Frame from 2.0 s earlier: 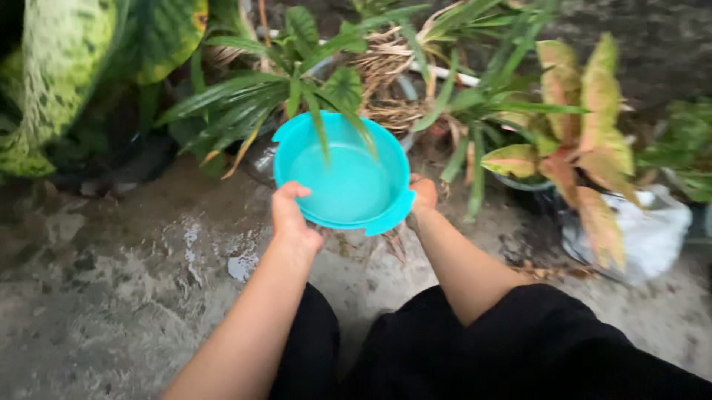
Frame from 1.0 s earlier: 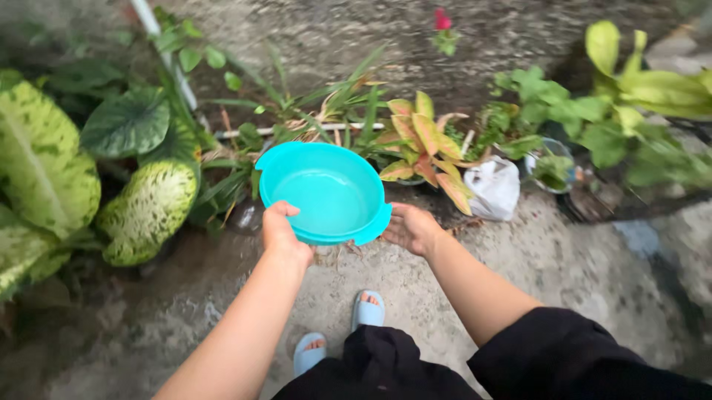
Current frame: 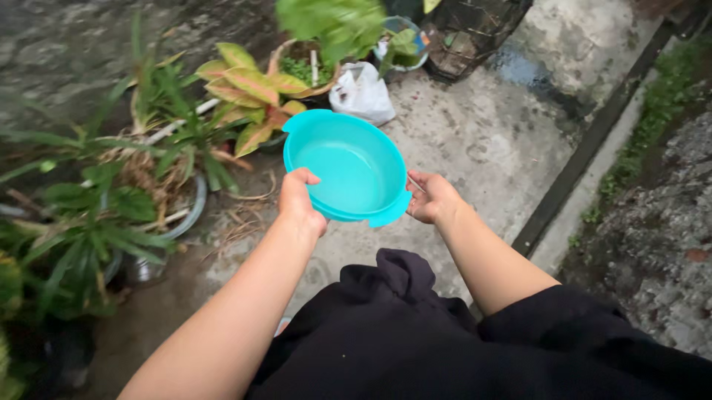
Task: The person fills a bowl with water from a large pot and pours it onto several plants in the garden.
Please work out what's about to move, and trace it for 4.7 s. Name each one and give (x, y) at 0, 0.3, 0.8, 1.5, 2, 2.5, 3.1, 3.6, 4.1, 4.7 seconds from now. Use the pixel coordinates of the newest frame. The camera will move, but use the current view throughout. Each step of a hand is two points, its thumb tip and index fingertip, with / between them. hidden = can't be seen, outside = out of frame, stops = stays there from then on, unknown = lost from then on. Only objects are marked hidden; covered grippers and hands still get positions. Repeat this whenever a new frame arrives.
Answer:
turquoise plastic bowl: (346, 167) (437, 117) (526, 26) outside outside outside outside outside outside outside
left hand: (316, 176)/(321, 164) (415, 125)/(412, 119) (506, 26)/(500, 28) outside outside outside outside outside outside outside
right hand: (414, 175)/(405, 172) (497, 133)/(488, 130) (584, 41)/(579, 36) outside outside outside outside outside outside outside

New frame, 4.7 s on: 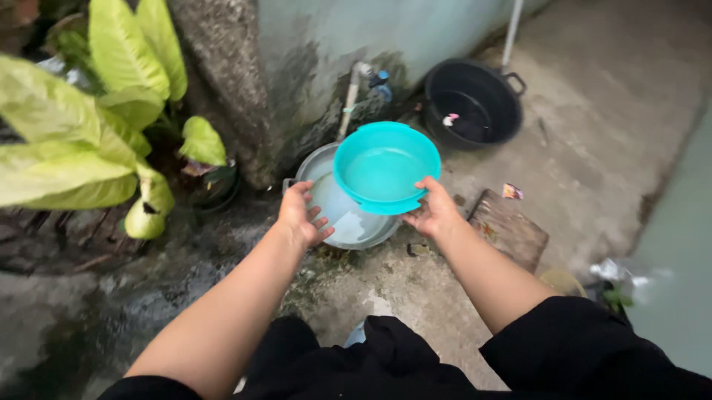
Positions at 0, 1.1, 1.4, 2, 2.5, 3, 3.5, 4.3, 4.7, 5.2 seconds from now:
turquoise plastic bowl: (387, 167) (376, 196) (361, 197) (330, 165) (263, 159) (17, 42) outside outside outside outside
left hand: (310, 182)/(311, 194) (301, 194)/(304, 193) (298, 193)/(301, 191) (290, 191)/(290, 192) (235, 186)/(240, 177) outside outside outside outside outside
right hand: (417, 183)/(410, 184) (377, 203)/(396, 197) (365, 206)/(379, 193) (354, 181)/(351, 174) (308, 166)/(300, 160) (197, 76)/(187, 90) outside/(82, 10) outside outside outside

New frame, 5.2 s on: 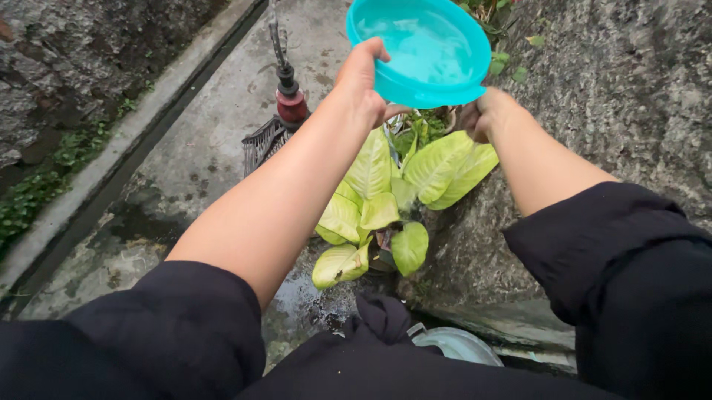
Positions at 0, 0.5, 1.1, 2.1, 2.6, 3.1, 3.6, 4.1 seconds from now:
turquoise plastic bowl: (419, 50) (365, 68) (390, 69) (77, 69) outside outside outside outside
left hand: (389, 52)/(394, 49) (336, 79)/(343, 73) (368, 76)/(358, 73) (29, 102)/(55, 93) outside outside outside outside
right hand: (466, 89)/(459, 91) (466, 114)/(459, 115) (413, 82)/(402, 86) (353, 120)/(354, 116) (195, 111)/(192, 108) (183, 54)/(182, 48) outside outside

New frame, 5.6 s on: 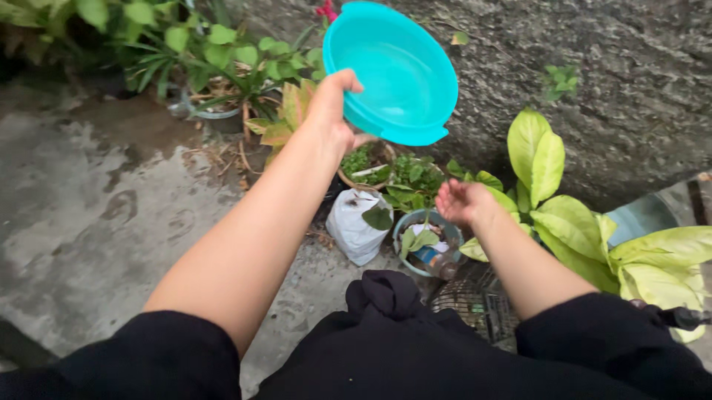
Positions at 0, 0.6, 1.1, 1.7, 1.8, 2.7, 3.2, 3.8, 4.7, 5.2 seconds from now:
turquoise plastic bowl: (390, 73) outside outside outside outside outside outside outside outside outside
left hand: (360, 85)/(365, 78) outside outside outside outside outside outside outside outside outside
right hand: (457, 184)/(452, 182) (503, 3)/(492, 9) (496, 63)/(483, 71) (509, 47)/(501, 56) (511, 62)/(502, 71) (426, 58)/(422, 59) outside outside outside outside

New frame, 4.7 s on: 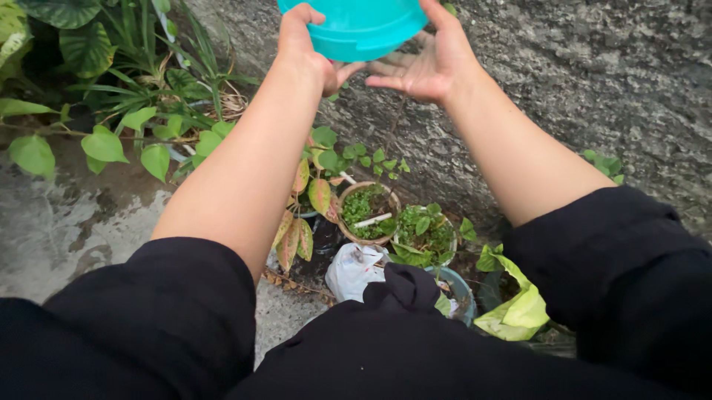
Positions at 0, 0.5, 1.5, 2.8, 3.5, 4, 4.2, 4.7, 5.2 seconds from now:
turquoise plastic bowl: (356, 16) (397, 15) (388, 15) (434, 83) (514, 131) (589, 131) (586, 130) (511, 165) (359, 101)
left hand: (322, 17)/(330, 24) (315, 49)/(334, 54) (344, 40)/(346, 48) (321, 73)/(328, 72) (394, 82)/(396, 98) (446, 148)/(451, 153) (459, 100)/(462, 115) (349, 112)/(354, 115) (153, 3)/(167, 10)
right hand: outside/(401, 30) outside outside/(425, 4) (446, 95)/(454, 92) (542, 151)/(538, 141) (609, 164)/(632, 139) (627, 161)/(614, 146) (533, 181)/(527, 166) (375, 116)/(382, 94)

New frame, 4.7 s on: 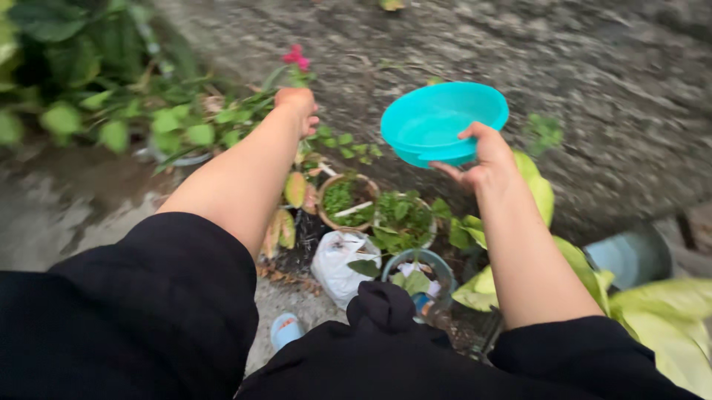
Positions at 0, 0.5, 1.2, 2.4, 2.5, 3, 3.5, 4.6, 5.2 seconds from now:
turquoise plastic bowl: (444, 123) (290, 68) outside outside outside outside outside outside outside
left hand: (304, 95)/(310, 98) outside/(123, 5) outside (141, 6)/(153, 14) outside (155, 1)/(162, 6) outside outside outside
right hand: (459, 133)/(462, 125) (301, 76)/(314, 63) outside outside outside outside outside outside outside

